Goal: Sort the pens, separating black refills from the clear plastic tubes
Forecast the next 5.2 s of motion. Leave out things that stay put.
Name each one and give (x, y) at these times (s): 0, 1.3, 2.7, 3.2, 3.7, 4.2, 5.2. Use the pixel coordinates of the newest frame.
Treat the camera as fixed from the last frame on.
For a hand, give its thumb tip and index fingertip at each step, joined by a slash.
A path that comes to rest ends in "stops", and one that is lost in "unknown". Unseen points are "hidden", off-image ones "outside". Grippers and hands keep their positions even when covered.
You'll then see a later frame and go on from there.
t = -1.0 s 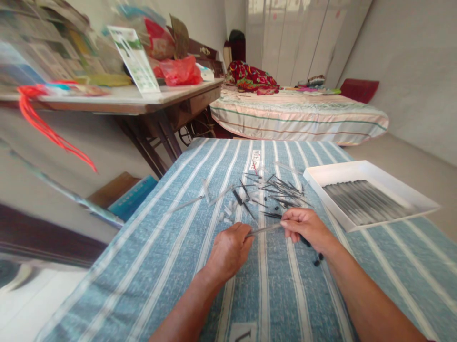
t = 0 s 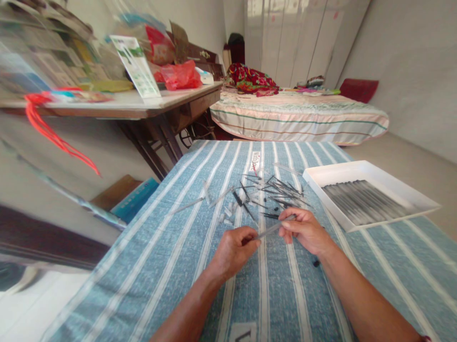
clear pen with black refill: (273, 227) (274, 219) (271, 221) (270, 224) (272, 219) (274, 218) (346, 174)
left hand: (259, 243)/(260, 246) (246, 231)/(248, 228) (256, 230)/(256, 233) (257, 232)/(256, 238) (257, 227)/(258, 230) (264, 233)/(262, 227) (257, 231)/(257, 228)
right hand: (283, 225)/(280, 221) (285, 214)/(285, 214) (281, 216)/(279, 217) (279, 218)/(278, 219) (280, 214)/(279, 213) (279, 216)/(277, 213) (341, 182)/(343, 186)

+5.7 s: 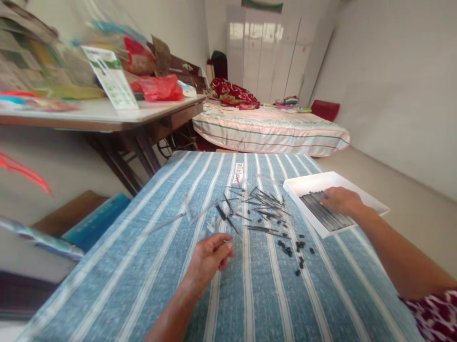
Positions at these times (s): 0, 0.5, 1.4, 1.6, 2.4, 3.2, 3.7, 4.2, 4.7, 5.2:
clear plastic pen tube: (202, 212) (202, 212) (208, 216) (209, 217) (226, 225) (228, 241) (228, 239) (226, 241) (236, 246) (245, 247)
black pen refill: hidden hidden hidden hidden (258, 231) (258, 231) (258, 231) (257, 230) (266, 221) (266, 220)
left hand: (233, 244)/(233, 241) (185, 231)/(185, 227) (204, 224)/(205, 217) (206, 217)/(208, 213) (229, 233)/(228, 235) (228, 248)/(227, 249) (228, 247)/(228, 249) (224, 247)/(223, 250) (239, 253)/(237, 252) (246, 256)/(242, 255)
right hand: (321, 202)/(326, 202) (260, 235)/(260, 239) (285, 229)/(285, 233) (289, 238)/(289, 241) (275, 237)/(271, 243) (268, 240)/(268, 243) (265, 238)/(263, 240) (269, 234)/(265, 236) (264, 224)/(267, 226) (263, 226)/(264, 224)

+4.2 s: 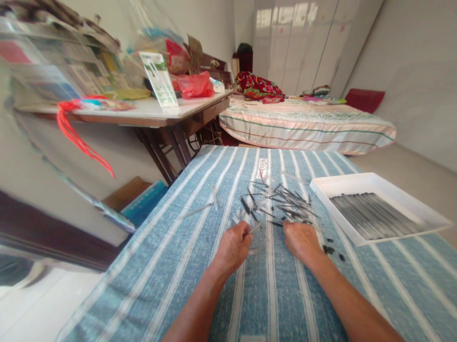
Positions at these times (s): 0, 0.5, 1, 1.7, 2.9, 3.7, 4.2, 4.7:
clear plastic pen tube: (251, 231) (262, 237) (271, 239) (274, 238) (268, 238) (274, 243) stops
black pen refill: (280, 224) (292, 217) (293, 216) (292, 215) hidden hidden hidden hidden
left hand: (249, 236)/(248, 239) (264, 243)/(262, 243) (272, 248)/(268, 246) (274, 247)/(270, 246) (269, 246)/(268, 245) (271, 252)/(271, 253) stops
right hand: (293, 231)/(289, 232) (291, 220)/(293, 222) (291, 222)/(291, 219) (287, 224)/(286, 222) (296, 229)/(293, 226) (287, 240)/(284, 239) (284, 242)/(282, 242) (281, 241)/(279, 240)

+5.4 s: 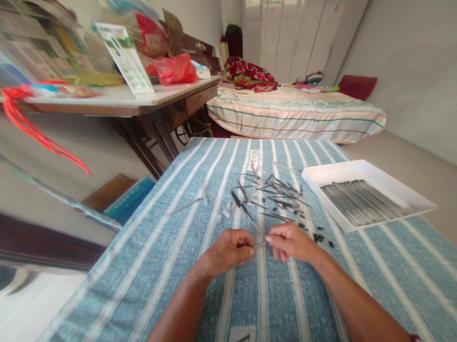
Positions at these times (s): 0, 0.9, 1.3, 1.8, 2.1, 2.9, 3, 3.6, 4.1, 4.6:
clear plastic pen tube: (261, 243) (260, 242) (260, 242) (260, 243) (260, 239) (265, 234) (266, 234) (273, 233) (270, 238) (270, 238)
left hand: (254, 254)/(254, 254) (254, 252)/(254, 252) (255, 253)/(255, 252) (256, 253)/(255, 253) (254, 247)/(255, 253) (253, 244)/(253, 248) (254, 244)/(254, 247) (220, 220)/(223, 222) (230, 218)/(228, 218) (224, 227)/(227, 224)
right hand: (266, 240)/(272, 251) (265, 238)/(271, 246) (265, 237)/(273, 249) (264, 240)/(273, 249) (264, 237)/(275, 247) (274, 220)/(280, 236) (277, 220)/(277, 232) (280, 218)/(277, 225) stops

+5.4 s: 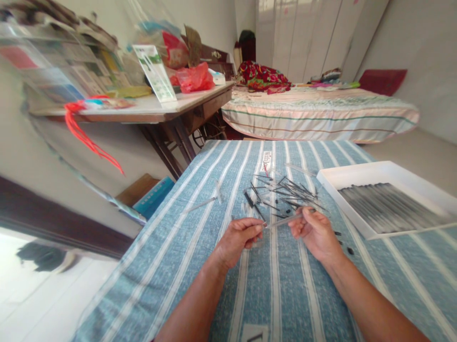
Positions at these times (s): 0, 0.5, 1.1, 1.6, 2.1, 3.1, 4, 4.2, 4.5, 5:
clear plastic pen tube: (287, 220) (287, 221) (291, 225) (290, 227) (290, 228) (288, 227) (288, 223) (288, 223) (290, 224) (378, 193)
small clear pen cap: (263, 227) (265, 228) (270, 231) (272, 236) (272, 235) (271, 234) (269, 227) (269, 226) (272, 232) (368, 215)
left hand: (264, 227)/(266, 227) (265, 230)/(267, 234) (270, 230)/(268, 239) (272, 232)/(268, 241) (271, 232)/(268, 241) (269, 229)/(267, 241) (251, 219)/(250, 227) (249, 217)/(247, 226) (245, 215)/(242, 224) (244, 214)/(242, 221)
right hand: (304, 210)/(298, 214) (299, 214)/(296, 216) (287, 225)/(286, 225) (281, 228)/(281, 228) (280, 230)/(280, 230) (280, 232)/(279, 229) (287, 224)/(285, 222) (287, 223)/(285, 221) (287, 219)/(286, 222) (360, 193)/(374, 206)

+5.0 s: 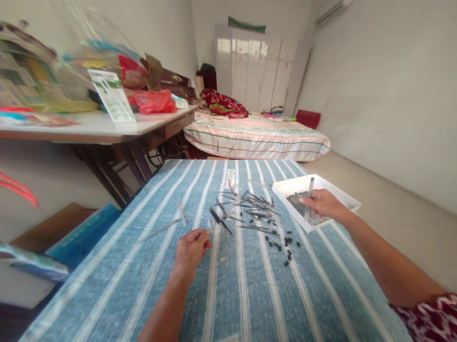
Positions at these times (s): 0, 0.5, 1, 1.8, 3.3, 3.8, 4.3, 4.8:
clear plastic pen tube: (159, 231) (159, 231) (159, 231) (159, 231) (189, 230) (201, 230) (219, 236) (218, 239)
right hand: (299, 200)/(309, 208) (312, 203)/(326, 204) (290, 217)/(296, 219) (270, 232)/(272, 237) unknown

